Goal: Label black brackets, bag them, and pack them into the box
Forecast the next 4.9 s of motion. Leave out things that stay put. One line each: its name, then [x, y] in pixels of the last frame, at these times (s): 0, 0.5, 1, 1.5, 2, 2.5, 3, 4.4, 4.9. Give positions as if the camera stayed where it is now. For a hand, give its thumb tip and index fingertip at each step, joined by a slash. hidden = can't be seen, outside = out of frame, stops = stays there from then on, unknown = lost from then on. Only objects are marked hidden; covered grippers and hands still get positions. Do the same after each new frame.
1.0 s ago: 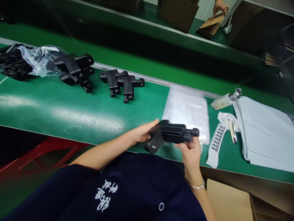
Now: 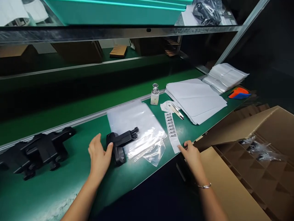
black T-shaped bracket: [121, 142] [117, 144] [117, 144] [117, 144] [118, 151] [116, 159] stops
white strip of barcode labels: [172, 131] [174, 142] [173, 140] [169, 132] stops
small barcode label: hidden [176, 145] [177, 145] [173, 135] [139, 140] [120, 158] stops
left hand: [111, 143]/[103, 134] [177, 143]/[174, 137] [177, 145]/[176, 144] [168, 148]/[169, 137] [111, 153]/[108, 140] [113, 162]/[111, 149] stops
right hand: [180, 145]/[184, 147] [181, 157]/[179, 153] [180, 145]/[179, 145] [178, 135]/[177, 135] [141, 136]/[143, 140] [123, 151]/[125, 155] stops

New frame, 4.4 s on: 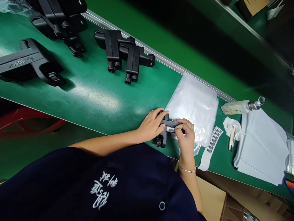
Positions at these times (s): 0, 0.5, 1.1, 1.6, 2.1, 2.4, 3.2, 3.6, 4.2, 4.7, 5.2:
black T-shaped bracket: [167, 125] [167, 125] [167, 126] [168, 126] [168, 126] [170, 127] [171, 127] [174, 128] [171, 129] [148, 123] [148, 119]
small barcode label: [170, 129] [170, 129] [170, 129] [171, 129] [170, 129] [172, 129] [172, 129] [173, 130] [170, 131] [149, 123] [149, 121]
slim cream utility knife: [232, 138] [232, 138] [232, 138] [232, 138] [232, 138] [232, 138] [232, 138] [234, 136] [219, 145] [197, 158] [181, 146]
left hand: [163, 124]/[168, 112] [163, 124]/[168, 113] [163, 124]/[168, 112] [162, 137]/[168, 133] [160, 136]/[169, 132] [160, 135]/[168, 131] [160, 141]/[168, 132] [161, 131]/[172, 126] [165, 141]/[174, 121] [145, 123]/[150, 117] [146, 120]/[151, 118]
right hand: [177, 127]/[176, 132] [177, 127]/[176, 132] [177, 128]/[176, 132] [177, 127]/[175, 131] [176, 127]/[175, 131] [186, 130]/[186, 124] [179, 135]/[181, 122] [234, 141]/[232, 139] [218, 151]/[213, 147] [189, 150]/[187, 139] [167, 136]/[169, 136]

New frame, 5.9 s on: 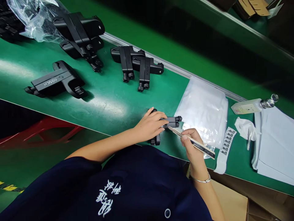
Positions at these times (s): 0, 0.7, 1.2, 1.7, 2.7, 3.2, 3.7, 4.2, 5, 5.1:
slim cream utility knife: [193, 142] [244, 139] stops
left hand: [162, 127]/[168, 124] [162, 125]/[164, 126] [158, 132]/[162, 116] [157, 133]/[159, 116] [157, 133]/[160, 115] [157, 133]/[160, 115] [157, 133]/[160, 118] [155, 135]/[160, 128] [158, 143]/[165, 126] [157, 141]/[162, 126]
right hand: [180, 135]/[179, 136] [189, 132]/[189, 134] [167, 126]/[166, 130] [168, 122]/[168, 126] [167, 122]/[167, 126] [167, 122]/[168, 126] [167, 122]/[167, 126] [171, 124]/[170, 116] [170, 126]/[168, 115] [170, 127]/[169, 116]

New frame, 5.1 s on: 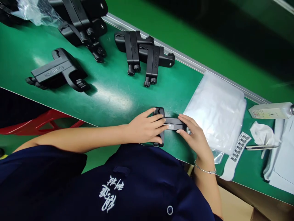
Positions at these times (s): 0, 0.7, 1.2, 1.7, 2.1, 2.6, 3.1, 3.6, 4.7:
black T-shaped bracket: [167, 124] [166, 127] [167, 126] [164, 124] [167, 125] [168, 125] [168, 126] [169, 126] [222, 156]
small barcode label: [169, 126] [168, 128] [168, 128] [167, 127] [171, 128] [172, 128] [170, 128] [171, 129] [211, 166]
crumpled white cloth: [263, 134] [263, 134] [289, 141] [178, 122] [181, 127] [186, 128] [276, 150] [263, 149] [263, 149]
left hand: [162, 144]/[168, 128] [149, 128]/[157, 113] [161, 134]/[163, 112] [161, 131]/[165, 112] [162, 131]/[166, 113] [162, 132]/[167, 114] [159, 129]/[166, 114] [166, 127]/[165, 107] [228, 170]/[241, 140]
right hand: [177, 129]/[176, 117] [253, 138]/[246, 129] outside [168, 125]/[167, 127] [172, 124]/[170, 127] [185, 129]/[182, 132] [288, 163]/[291, 153] [173, 134]/[177, 122] [215, 173]/[212, 150]

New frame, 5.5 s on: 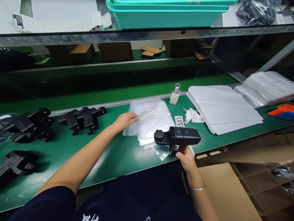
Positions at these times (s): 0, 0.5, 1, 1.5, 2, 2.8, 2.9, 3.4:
black T-shaped bracket: [178, 138] [171, 132] [163, 138] [160, 135] [153, 144] [153, 146] [151, 144] [136, 154]
small barcode label: [176, 148] [170, 141] hidden hidden hidden hidden hidden hidden
clear plastic bag: [145, 115] [118, 144] [113, 129] [122, 128] [115, 131] [121, 125] [121, 125] [126, 126]
left hand: [137, 120]/[135, 123] [129, 167]/[133, 152] [118, 142]/[119, 144] [127, 146]/[130, 135] [107, 142]/[111, 142] [115, 140]/[118, 141] [116, 139]/[119, 140] [126, 139]/[128, 140]
right hand: [176, 153]/[175, 140] [171, 147]/[169, 136] [161, 152]/[162, 141] [155, 149]/[159, 140] [149, 155]/[153, 145] [150, 158]/[154, 146] [151, 158]/[152, 149] [144, 148]/[134, 165]

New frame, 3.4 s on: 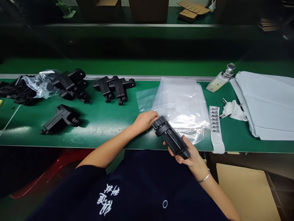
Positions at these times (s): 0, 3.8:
black T-shaped bracket: [171, 137] outside
clear plastic bag: [155, 104] outside
right hand: [183, 134]/[167, 146] outside

